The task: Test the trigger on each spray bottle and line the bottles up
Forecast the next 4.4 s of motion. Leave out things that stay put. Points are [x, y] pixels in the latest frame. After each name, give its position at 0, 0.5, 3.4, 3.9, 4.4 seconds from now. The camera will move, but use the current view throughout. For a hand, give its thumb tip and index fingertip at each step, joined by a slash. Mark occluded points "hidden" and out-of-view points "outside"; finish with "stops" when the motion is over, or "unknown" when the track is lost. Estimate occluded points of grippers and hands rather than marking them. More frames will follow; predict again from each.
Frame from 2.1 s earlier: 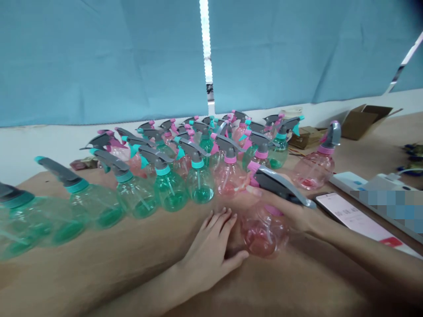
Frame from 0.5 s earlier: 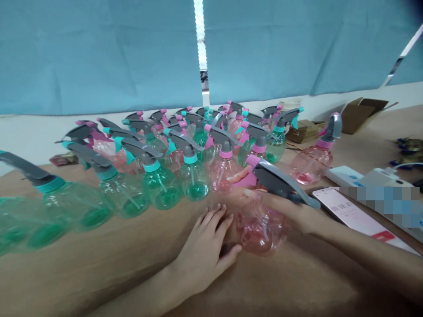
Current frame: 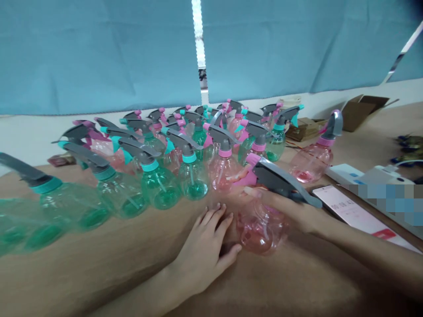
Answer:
light pink spray bottle: [264, 217] [265, 214] hidden [270, 207] [270, 206]

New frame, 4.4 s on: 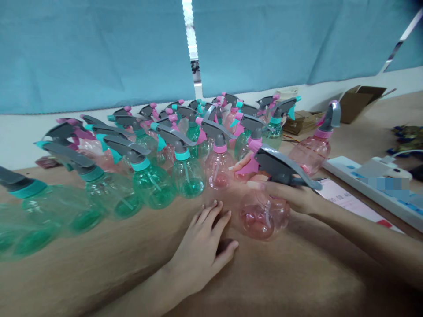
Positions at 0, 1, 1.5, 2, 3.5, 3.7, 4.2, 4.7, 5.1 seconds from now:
light pink spray bottle: [266, 203] hidden hidden [265, 204] hidden hidden [265, 203] [267, 206] [275, 201]

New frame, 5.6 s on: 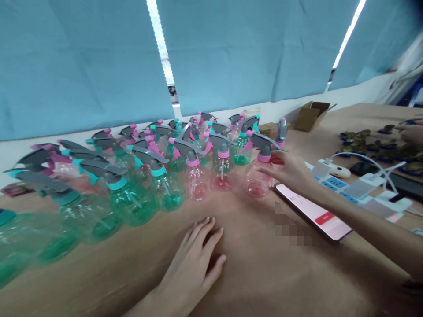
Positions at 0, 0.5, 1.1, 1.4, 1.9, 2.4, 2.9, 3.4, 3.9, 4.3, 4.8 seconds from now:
light pink spray bottle: [260, 172] [249, 161] stops
darker pink spray bottle: [278, 148] [278, 148] [278, 148] [273, 153] [287, 153] [255, 216] [196, 251] [181, 254] [181, 232] [187, 227] [183, 227]
left hand: [220, 255]/[224, 232] [231, 240]/[235, 219] [232, 237]/[236, 218] [237, 237]/[245, 219] [244, 237]/[253, 221] [235, 251]/[223, 206] [214, 284]/[200, 223] [207, 292]/[192, 230] [198, 273]/[188, 230] [197, 272]/[189, 231] [197, 269]/[189, 232]
right hand: [257, 168]/[262, 158] [245, 158]/[252, 149] [262, 156]/[265, 149] [272, 147]/[281, 143] [287, 143]/[290, 143] [263, 214]/[252, 205] [192, 267]/[187, 233] [153, 244]/[151, 236] [171, 205]/[178, 207] [179, 199]/[190, 207] [174, 205]/[168, 187]

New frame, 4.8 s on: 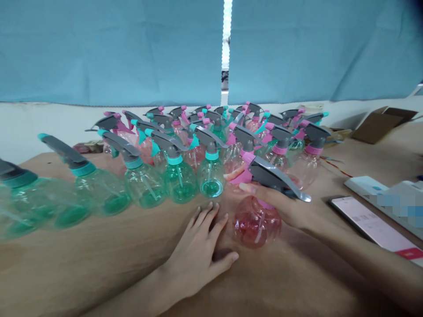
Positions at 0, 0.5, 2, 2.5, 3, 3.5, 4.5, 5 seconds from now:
right hand: [242, 187]/[233, 167] [240, 191]/[229, 175] [246, 187]/[244, 193] [242, 190]/[230, 176] [240, 191]/[228, 170] [242, 189]/[238, 189] [243, 184]/[246, 190] [241, 190]/[234, 167]

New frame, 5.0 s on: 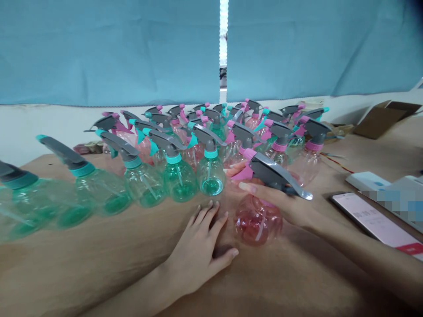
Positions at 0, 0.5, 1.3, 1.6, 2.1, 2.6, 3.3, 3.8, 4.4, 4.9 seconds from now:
right hand: [239, 187]/[232, 165] [242, 188]/[232, 171] [241, 187]/[232, 178] [243, 186]/[246, 191] [249, 184]/[251, 193] [244, 188]/[238, 189] [242, 186]/[249, 194] [242, 186]/[237, 180] [248, 185]/[252, 192] [242, 189]/[234, 162]

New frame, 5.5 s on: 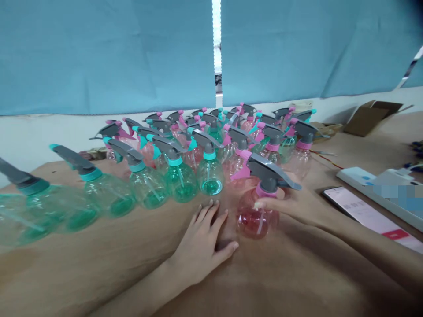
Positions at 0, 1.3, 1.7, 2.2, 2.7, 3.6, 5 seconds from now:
darker pink spray bottle: [260, 204] hidden [327, 150] [323, 149] [345, 144] hidden hidden
green spray bottle: [16, 221] [16, 221] [16, 221] [16, 221] [16, 221] [16, 221] [98, 271]
left hand: [236, 245]/[227, 213] [287, 234]/[282, 211] [299, 227]/[295, 206] [307, 226]/[302, 204] [265, 234]/[266, 212] [5, 270]/[21, 257] [99, 308]/[74, 266]

